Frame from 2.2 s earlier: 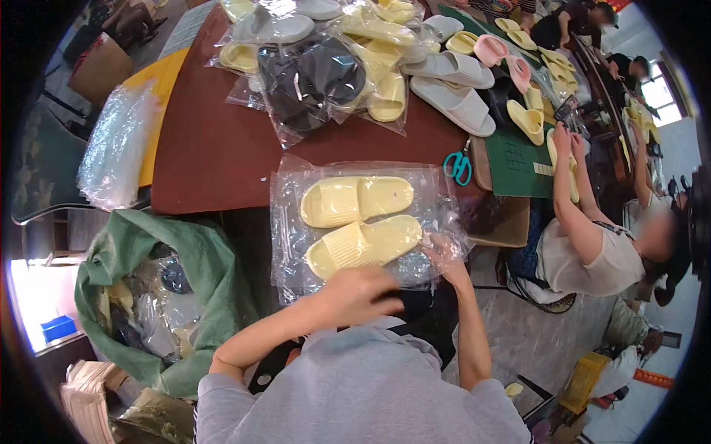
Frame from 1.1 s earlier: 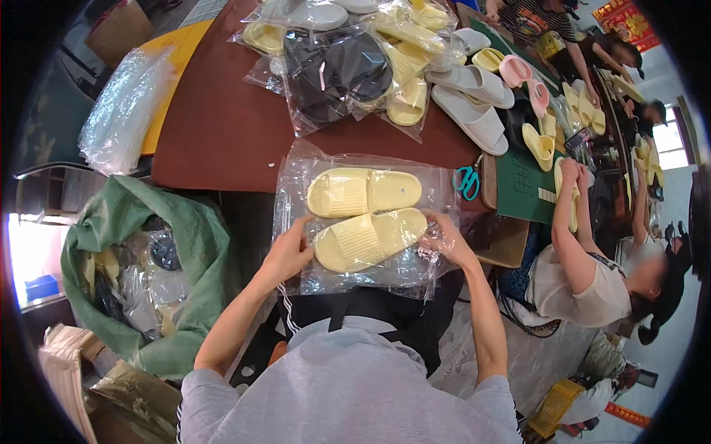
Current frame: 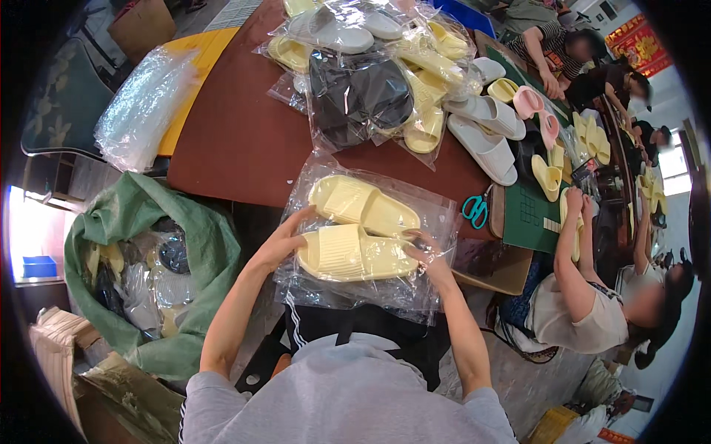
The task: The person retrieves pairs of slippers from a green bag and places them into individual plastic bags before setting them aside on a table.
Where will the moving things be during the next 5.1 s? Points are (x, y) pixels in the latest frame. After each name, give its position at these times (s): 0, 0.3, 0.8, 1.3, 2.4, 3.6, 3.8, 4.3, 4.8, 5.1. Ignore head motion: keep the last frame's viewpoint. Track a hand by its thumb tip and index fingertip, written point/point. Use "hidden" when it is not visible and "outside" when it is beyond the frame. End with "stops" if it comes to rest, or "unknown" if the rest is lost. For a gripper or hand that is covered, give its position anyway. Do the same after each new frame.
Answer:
pair of yellow slippers: (360, 230) (384, 238) (500, 268) (552, 133) (549, 162) stops
pair of black slippers: (358, 95) (358, 95) (358, 95) (358, 95) (358, 95) (355, 144) (402, 196) (359, 234) stops
clear plastic bag: (369, 233) (370, 238) (371, 234) (366, 233) (364, 254) (364, 258) (364, 258) hidden hidden hidden
clear plastic bag: (355, 100) (355, 100) (355, 100) (355, 100) (355, 100) (355, 153) (391, 198) (369, 238) stops
left hand: (303, 247)/(313, 209) (304, 241)/(309, 209) (291, 222)/(292, 188) (290, 230)/(285, 228) (311, 210)/(303, 210) (335, 268)/(332, 238) (329, 240)/(347, 224) (319, 198)/(327, 202) (317, 208)/(314, 192) (316, 205)/(312, 189)
right hand: (404, 251)/(404, 235) (429, 258)/(428, 246) (516, 308)/(518, 299) (562, 173)/(562, 176) (368, 204)/(376, 196) (405, 175)/(401, 173) (411, 256)/(414, 242) (415, 283)/(407, 273) (423, 249)/(423, 238) (440, 241)/(431, 227)

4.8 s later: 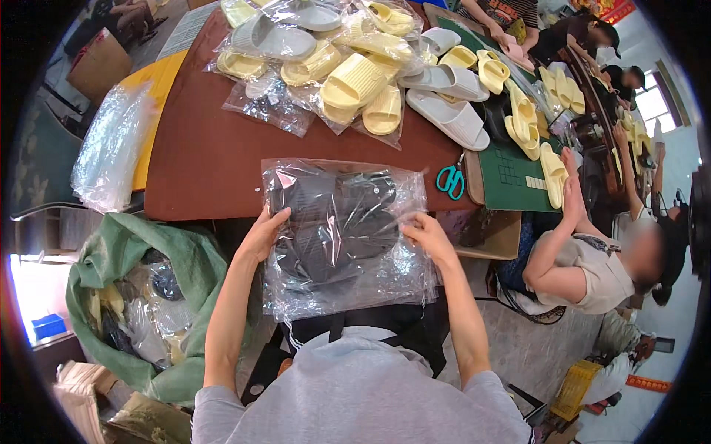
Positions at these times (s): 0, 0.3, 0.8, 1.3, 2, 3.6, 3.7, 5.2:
pair of black slippers: (333, 222) (334, 222) (338, 218) (352, 227) (358, 237) (523, 72) (513, 66) (495, 64)
pair of yellow slippers: (353, 85) (353, 85) (353, 85) (353, 85) (353, 85) (353, 85) (353, 85) (340, 233)
clear plastic bag: (344, 225) (347, 225) (352, 220) (357, 226) (354, 237) (361, 236) (361, 236) hidden
clear plastic bag: (353, 88) (353, 88) (353, 88) (353, 88) (353, 88) (353, 88) (353, 88) (351, 234)
left hand: (289, 209)/(285, 194) (288, 207)/(283, 192) (289, 207)/(285, 192) (281, 232)/(285, 234) (274, 229)/(259, 213) unknown
right hand: (404, 230)/(403, 219) (420, 220)/(408, 206) (390, 244)/(393, 191) (408, 238)/(407, 225) (411, 234)/(410, 225) (532, 114)/(528, 110) (531, 105)/(527, 101) (362, 293)/(357, 292)

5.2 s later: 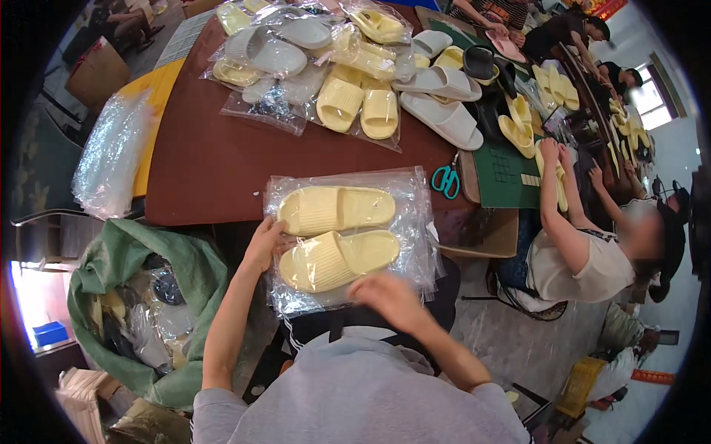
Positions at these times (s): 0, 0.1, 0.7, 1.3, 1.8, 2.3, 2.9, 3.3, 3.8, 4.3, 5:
pair of yellow slippers: (338, 234) (337, 236) (338, 235) (334, 236) (360, 229) (393, 238) (467, 119) (459, 52) stops
pair of yellow slippers: (358, 105) (358, 105) (358, 105) (358, 105) (358, 105) (358, 105) (358, 105) (358, 105) (350, 91) (334, 205) (322, 227)
clear plastic bag: (358, 111) (358, 111) (358, 111) (358, 111) (358, 111) (358, 111) (358, 111) (358, 111) (347, 94) (340, 205) (333, 229)
left hand: (284, 223)/(287, 220) (285, 223)/(288, 221) (284, 223)/(289, 219) (283, 224)/(288, 222) (283, 222)/(288, 216) (311, 228)/(299, 204) (320, 239)/(308, 207) (316, 240)/(305, 207) (327, 239)/(317, 206) (288, 212)/(315, 208) (270, 219)/(292, 217)
right hand: (360, 292)/(355, 292) (422, 239)/(412, 237) (393, 229)/(403, 201) (372, 253)/(372, 207) (408, 235)/(407, 221) (434, 249)/(438, 239) (510, 154)/(512, 146) (411, 124)/(423, 121) (391, 119)/(389, 121) (329, 281)/(326, 267) (413, 224)/(404, 218)

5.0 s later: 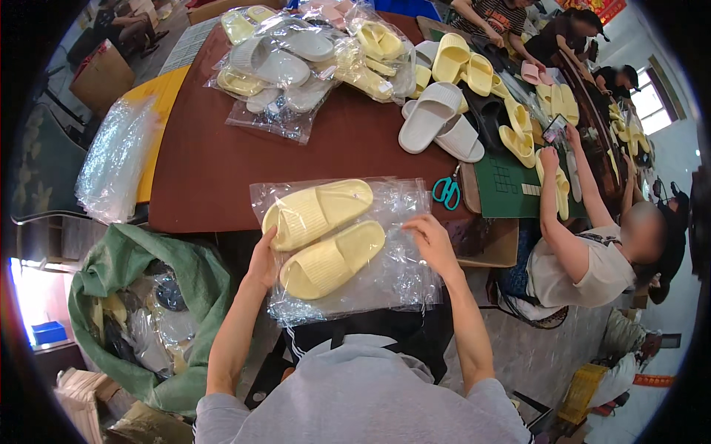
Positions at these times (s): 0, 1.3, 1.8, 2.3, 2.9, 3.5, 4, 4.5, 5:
pair of yellow slippers: (325, 236) (342, 243) (339, 239) (342, 238) (345, 244) (359, 247) (411, 241) (519, 212) (505, 88)
clear plastic bag: (337, 239) (353, 244) (350, 242) (352, 239) (353, 244) stops
left hand: (274, 228)/(296, 225) (290, 221)/(309, 227) (289, 222)/(304, 225) (292, 224)/(304, 221) (291, 227)/(302, 220) (291, 245)/(288, 242) (299, 243)/(288, 214) (318, 239)/(306, 209) (324, 238)/(311, 207)
right hand: (415, 233)/(406, 228) (443, 207)/(426, 212) (398, 244)/(400, 240) (388, 254)/(390, 207) (388, 260)/(389, 235) (405, 255)/(400, 245) (453, 254)/(450, 243) (543, 257)/(544, 247) (537, 126)/(528, 118)

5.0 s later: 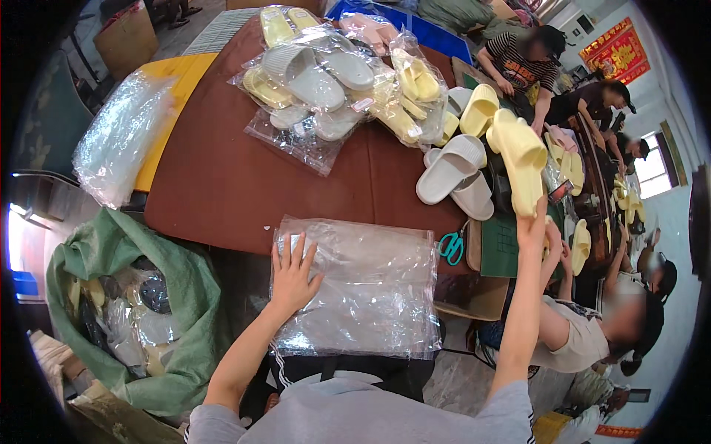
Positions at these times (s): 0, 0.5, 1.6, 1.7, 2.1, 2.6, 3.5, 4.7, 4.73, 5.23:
pair of yellow slippers: (520, 155) (501, 158) stops
pair of light gray slippers: (317, 71) (317, 71) (329, 279) (332, 281) (333, 282) (334, 280) (360, 286) (518, 134) stops
clear plastic bag: (317, 73) (317, 73) (343, 279) (344, 281) (342, 282) (346, 278) (349, 281) (354, 295) stops
left hand: (321, 277)/(313, 244) (318, 278)/(311, 245) (261, 224)/(286, 231) (281, 237)/(288, 245) (288, 242)/(285, 244) (286, 242)/(286, 243) (301, 263)/(298, 238) (314, 281)/(304, 245) stops
right hand: (543, 200)/(536, 189) (309, 93)/(304, 88) (428, 353)/(417, 332) (433, 338)/(429, 312) (395, 316)/(393, 306) (377, 306)/(392, 267) (403, 318)/(404, 301) (438, 138)/(433, 129) (422, 129)/(417, 121) (441, 52)/(430, 48)

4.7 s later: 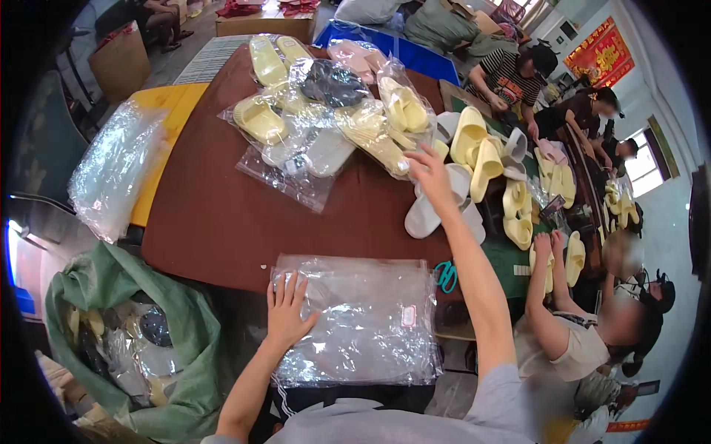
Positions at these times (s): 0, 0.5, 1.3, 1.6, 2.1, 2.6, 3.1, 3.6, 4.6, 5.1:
pair of yellow slippers: (404, 107) (401, 100) (341, 285) (329, 306) (333, 324) (336, 320) (340, 318) (343, 321) (350, 303) (480, 314)
clear plastic bag: (409, 112) (408, 104) (370, 287) (350, 320) (350, 329) (352, 322) (352, 320) (350, 321) (352, 312) (352, 319)
left hand: (314, 316)/(302, 282) (313, 318)/(300, 284) (283, 292)/(314, 282) (256, 275)/(282, 273) (295, 309)/(300, 288) (302, 311)/(303, 280) (296, 292)/(297, 264) (289, 293)/(286, 272) (313, 316)/(298, 286) (309, 317)/(293, 288)
right hand: (415, 162)/(410, 154) (433, 83)/(421, 78) (566, 349)/(522, 347) (462, 366)/(452, 370) (420, 339)/(415, 329) (396, 305)/(391, 301) (391, 320)/(394, 294) (383, 342)/(387, 315) (391, 330)/(384, 314) (501, 345)/(504, 333)

